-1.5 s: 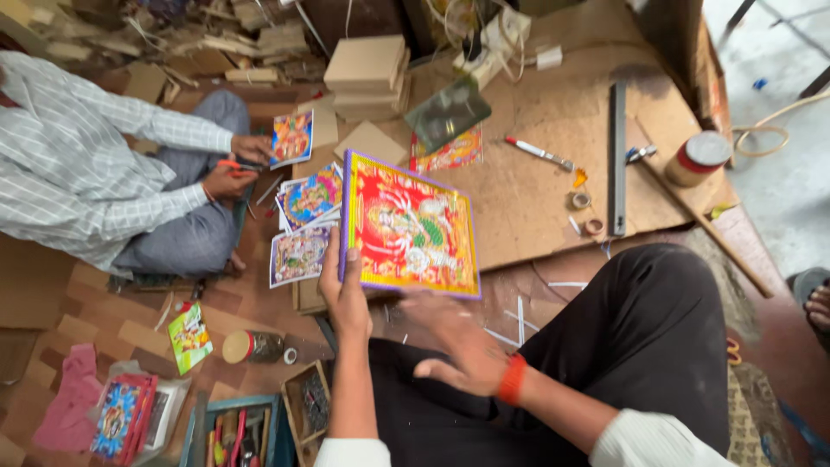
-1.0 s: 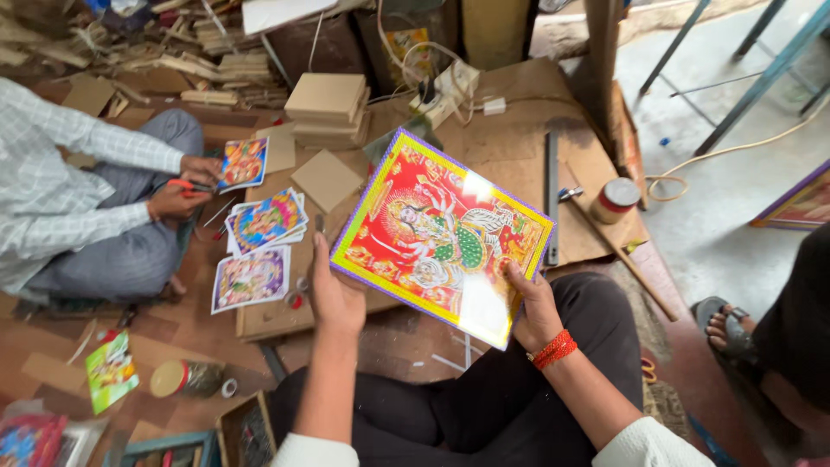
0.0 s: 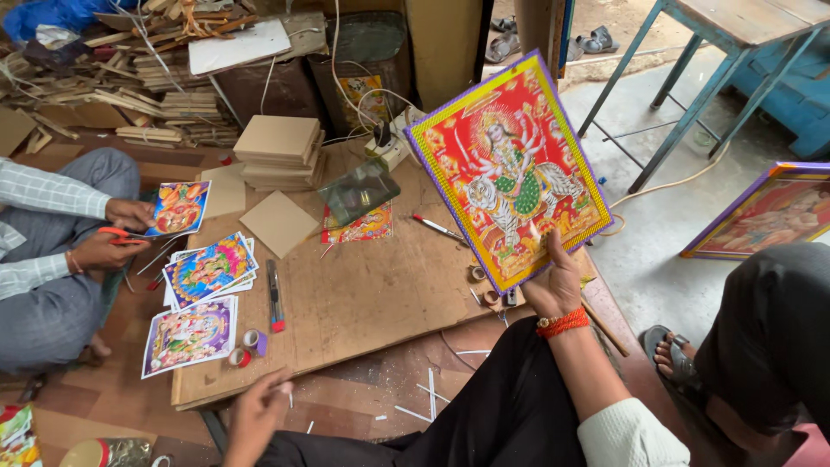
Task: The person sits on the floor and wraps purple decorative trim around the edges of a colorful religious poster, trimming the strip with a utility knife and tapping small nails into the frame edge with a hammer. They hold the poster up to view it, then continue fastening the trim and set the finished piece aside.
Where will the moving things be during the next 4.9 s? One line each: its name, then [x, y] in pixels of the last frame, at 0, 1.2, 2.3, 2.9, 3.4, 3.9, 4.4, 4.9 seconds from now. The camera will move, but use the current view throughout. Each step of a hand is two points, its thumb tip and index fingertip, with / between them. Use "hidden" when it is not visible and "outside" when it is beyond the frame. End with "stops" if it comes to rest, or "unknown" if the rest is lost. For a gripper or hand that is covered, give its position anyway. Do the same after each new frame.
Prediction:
purple-edged framed goddess poster: [508, 171] [494, 185] [401, 303] [340, 352] [333, 340] [320, 342] stops
orange corner piece: [472, 256] [472, 256] [472, 256] [472, 256] [472, 256] [470, 237] [439, 282] [400, 401]
left hand: [297, 374]/[297, 353] [295, 368]/[288, 348] [300, 349]/[308, 335] [234, 377]/[246, 365] [237, 374]/[242, 374] [239, 338]/[249, 335] [253, 343]/[234, 330] [381, 402]/[379, 387]
right hand: [556, 230]/[542, 213] [533, 239]/[524, 220] [489, 263]/[463, 267] [431, 319]/[428, 316] [462, 244]/[452, 235] [446, 237]/[450, 233] [424, 293]/[419, 276] [390, 395]/[384, 381]

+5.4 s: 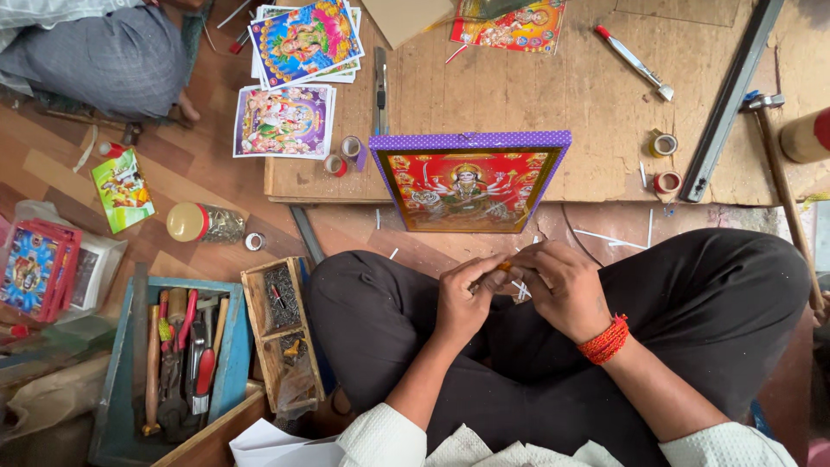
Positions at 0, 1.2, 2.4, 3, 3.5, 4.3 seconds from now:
purple-edged framed goddess poster: [468, 183] [468, 183] [468, 183] [461, 187] [462, 209] [482, 208]
orange corner piece: [504, 266] [511, 261] [583, 197] [549, 139] [538, 188] [558, 207]
left hand: [504, 271]/[506, 253] [505, 268]/[507, 247] [264, 265]/[261, 268] [288, 291]/[286, 288] [368, 248]/[367, 239] [580, 205]/[566, 201]
right hand: [522, 271]/[517, 259] [516, 272]/[519, 259] [581, 216]/[587, 212] [558, 149]/[562, 135] [562, 203]/[567, 193] [759, 237]/[789, 173]

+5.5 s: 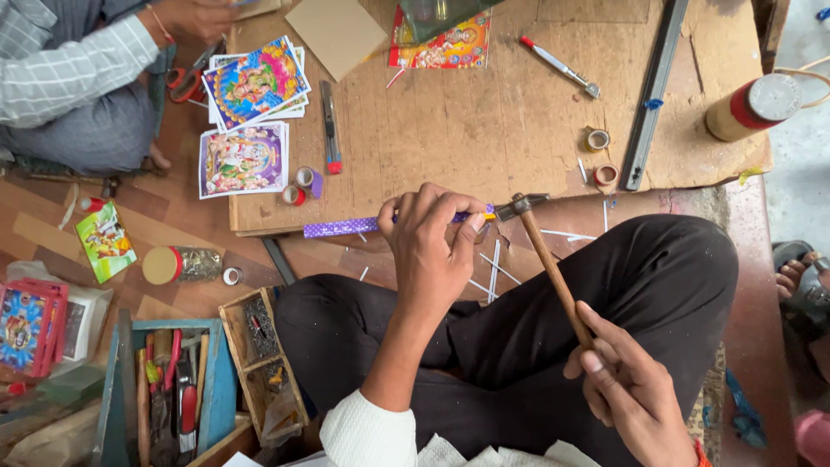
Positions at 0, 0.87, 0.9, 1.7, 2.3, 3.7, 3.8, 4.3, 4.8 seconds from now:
purple-edged framed goddess poster: [399, 223] [396, 225] [397, 225] [397, 225] [393, 228] [483, 206] [480, 213] [481, 218] [474, 215]
wooden-handled hammer: [555, 279] [553, 267] [555, 267] [571, 273] [531, 267] [402, 148] [380, 148] stops
orange corner piece: [489, 217] [485, 219] [485, 219] [475, 218] [470, 222] hidden hidden [386, 219] [386, 213]
left hand: [481, 214]/[477, 210] [480, 220]/[469, 210] [481, 220]/[470, 210] [478, 223]/[452, 192] [476, 226]/[449, 192] [396, 150]/[394, 146] [396, 89]/[395, 87] outside [327, 15]/[332, 7]
right hand: [591, 361]/[586, 309] [623, 363]/[603, 304] [622, 363]/[606, 305] [614, 340]/[607, 306] [587, 352]/[571, 303] [433, 235]/[423, 202] [413, 218]/[408, 199] [406, 230]/[403, 212] [400, 227]/[401, 209]

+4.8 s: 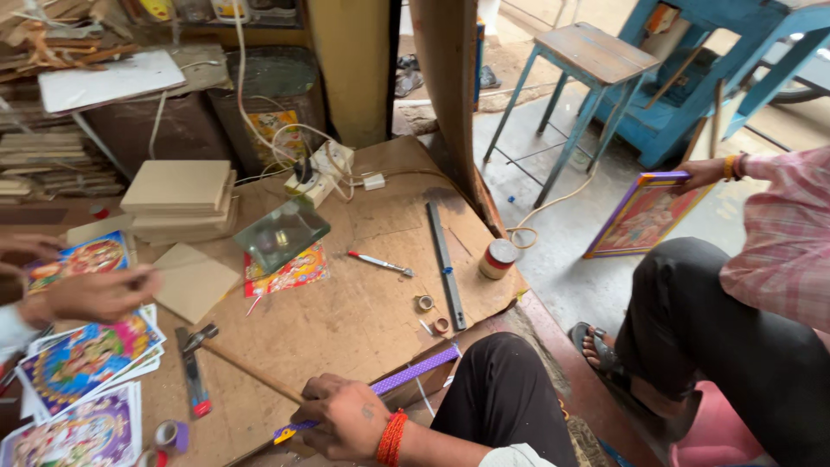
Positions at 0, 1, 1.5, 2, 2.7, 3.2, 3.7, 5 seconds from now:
purple-edged framed goddess poster: [367, 402] [392, 392] [398, 393] [396, 393] [399, 389] [392, 392] stops
wooden-handled hammer: [266, 379] [276, 381] [276, 380] [370, 452] [382, 436] [398, 446] [381, 434] [374, 451]
orange corner piece: [284, 436] [288, 442] [296, 441] [297, 442] [299, 444] [288, 446] [285, 449] [286, 453]
left hand: [201, 285]/[203, 277] [268, 456]/[267, 453] [285, 443]/[285, 442] [287, 443]/[285, 442] [288, 447]/[286, 443] [293, 447]/[261, 433] [293, 446]/[252, 432] [292, 452]/[247, 435]
right hand: [304, 442]/[300, 424] [312, 446]/[293, 425] [309, 442]/[295, 414] outside/[382, 456] outside/[398, 458] outside/[394, 457] outside/[394, 456] outside/[380, 466]

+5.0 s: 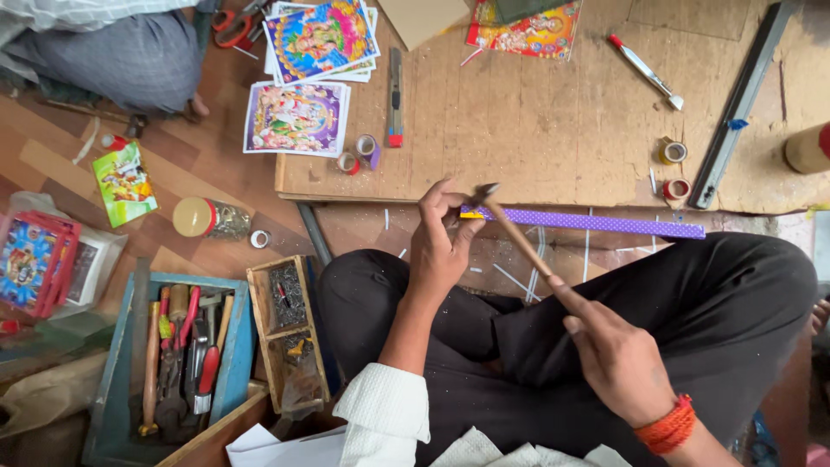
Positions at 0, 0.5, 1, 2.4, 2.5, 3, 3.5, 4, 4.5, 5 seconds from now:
purple-edged framed goddess poster: [582, 222] [503, 203] [487, 203] [474, 222] stops
wooden-handled hammer: [534, 259] [535, 441] [552, 435] stops
orange corner piece: [471, 215] [407, 179] hidden [388, 173] stops
orange corner piece: hidden hidden hidden hidden hidden [474, 337] [518, 259] [531, 283] [533, 298] [523, 305]
orange corner piece: hidden hidden hidden hidden hidden [488, 319] [591, 185] [638, 148] stops
left hand: [482, 219]/[450, 181] [420, 183]/[418, 165] [396, 167]/[398, 153] [306, 393]/[300, 385] [306, 398]/[299, 394] [462, 357]/[459, 351] [494, 267]/[495, 263] [526, 292]/[523, 274] [524, 305]/[527, 282] [505, 309]/[519, 289]
right hand: [570, 327]/[560, 280] [599, 460]/[584, 426] [535, 341]/[530, 323] [506, 332]/[488, 314] [504, 332]/[491, 313] [484, 349]/[472, 314] [588, 196]/[597, 162] [547, 288]/[547, 270] [541, 305]/[545, 293] [531, 313]/[534, 302]

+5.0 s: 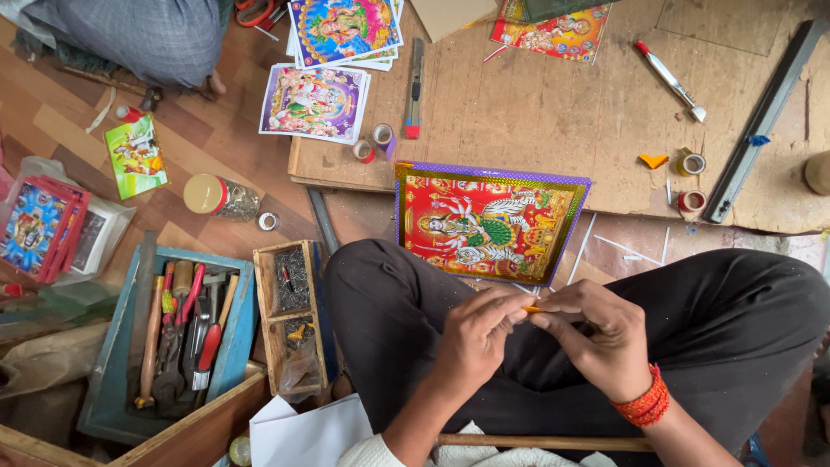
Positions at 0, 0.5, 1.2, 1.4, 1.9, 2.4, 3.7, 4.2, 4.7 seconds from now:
purple-edged framed goddess poster: [488, 224] [488, 224] [474, 220] [451, 213] [440, 221] [448, 224] stops
wooden-handled hammer: [545, 441] [545, 441] [545, 441] [545, 441] [545, 441] [545, 441] [594, 298] [590, 288] [612, 292]
orange corner piece: [403, 166] [403, 166] [387, 174] [352, 207] [347, 221] [352, 229] stops
orange corner piece: [532, 309] [587, 177] [574, 180] [550, 180] [542, 202] [561, 220] [561, 220] [558, 226] [554, 227]
left hand: [513, 311]/[530, 292] [297, 236]/[297, 233] [296, 265]/[293, 264] [276, 260]/[272, 260] [501, 211]/[503, 200] [555, 219]/[550, 213] [553, 222]/[551, 216] [550, 225]/[543, 217] [552, 234]/[546, 212]
right hand: [539, 317]/[543, 306] [599, 183]/[600, 173] [576, 190]/[576, 177] [558, 190]/[557, 174] [553, 211]/[553, 195] [578, 280]/[584, 277] [634, 385]/[636, 331] [652, 378]/[645, 326] [665, 378]/[672, 342]

